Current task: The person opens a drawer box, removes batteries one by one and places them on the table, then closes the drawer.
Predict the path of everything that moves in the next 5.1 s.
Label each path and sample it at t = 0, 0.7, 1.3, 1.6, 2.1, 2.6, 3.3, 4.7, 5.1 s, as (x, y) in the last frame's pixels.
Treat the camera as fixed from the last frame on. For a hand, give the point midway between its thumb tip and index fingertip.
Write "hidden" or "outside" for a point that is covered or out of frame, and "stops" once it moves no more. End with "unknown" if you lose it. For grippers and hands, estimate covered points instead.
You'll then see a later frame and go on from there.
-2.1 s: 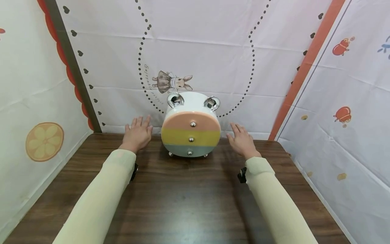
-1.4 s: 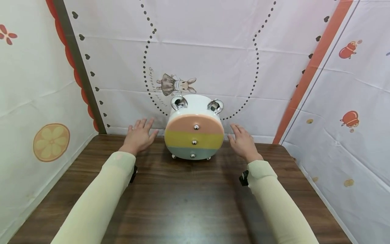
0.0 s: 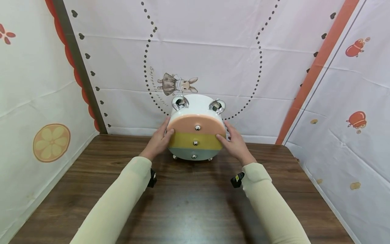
right hand: (218, 127) (218, 125) (218, 128) (218, 128) (218, 129) (218, 131) (213, 133) (192, 131) (192, 130)

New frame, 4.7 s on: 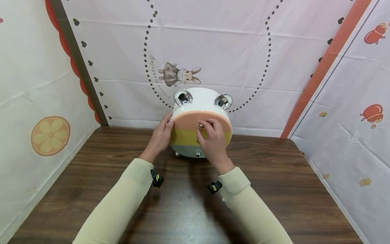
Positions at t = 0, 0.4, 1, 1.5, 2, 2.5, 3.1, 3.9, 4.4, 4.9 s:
peach drawer with silver knob: (201, 121) (201, 121) (202, 121) (201, 123) (202, 126) (202, 127) (203, 130) (203, 133) stops
right hand: (196, 125) (195, 125) (197, 124) (198, 127) (197, 131) (197, 135) (198, 140) (199, 148) (198, 150) (198, 151)

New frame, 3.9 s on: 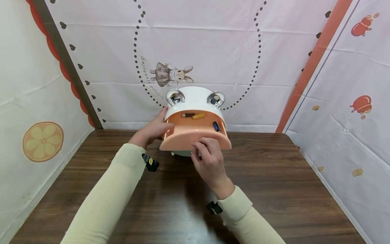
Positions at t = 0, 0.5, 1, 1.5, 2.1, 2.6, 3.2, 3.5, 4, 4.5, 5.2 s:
blue battery: (216, 127) (216, 127) (216, 127) (216, 127) (216, 127) hidden hidden hidden hidden hidden (202, 131)
right hand: (191, 147) (190, 149) (190, 150) (192, 152) (198, 141) (208, 125) (209, 122) (208, 122) (210, 130) (210, 132) (199, 133)

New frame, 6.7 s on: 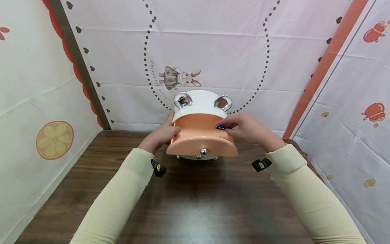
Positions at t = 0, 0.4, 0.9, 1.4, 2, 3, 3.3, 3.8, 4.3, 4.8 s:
blue battery: (221, 127) (228, 124) (239, 120) (243, 123) (241, 130) (236, 141) (236, 144) (234, 148) (232, 153) (230, 157)
right hand: (218, 130) (226, 125) (237, 120) (240, 123) (240, 131) (233, 142) (232, 145) (230, 149) (232, 155) (233, 159)

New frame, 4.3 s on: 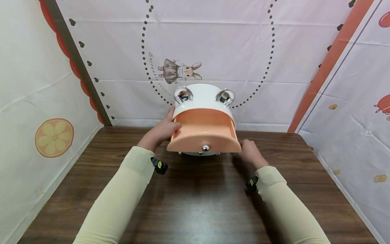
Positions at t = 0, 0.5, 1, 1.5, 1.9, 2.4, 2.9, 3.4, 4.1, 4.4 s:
right hand: (235, 151) (236, 155) (234, 156) (233, 153) (235, 147) (234, 137) (235, 128) (231, 124) (223, 124) (217, 126)

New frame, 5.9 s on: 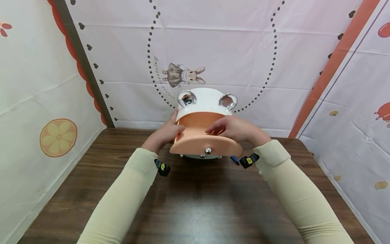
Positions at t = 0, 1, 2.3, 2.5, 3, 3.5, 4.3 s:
right hand: (207, 138) (211, 144) (216, 141) (212, 138) (213, 137) (216, 138) (222, 132)

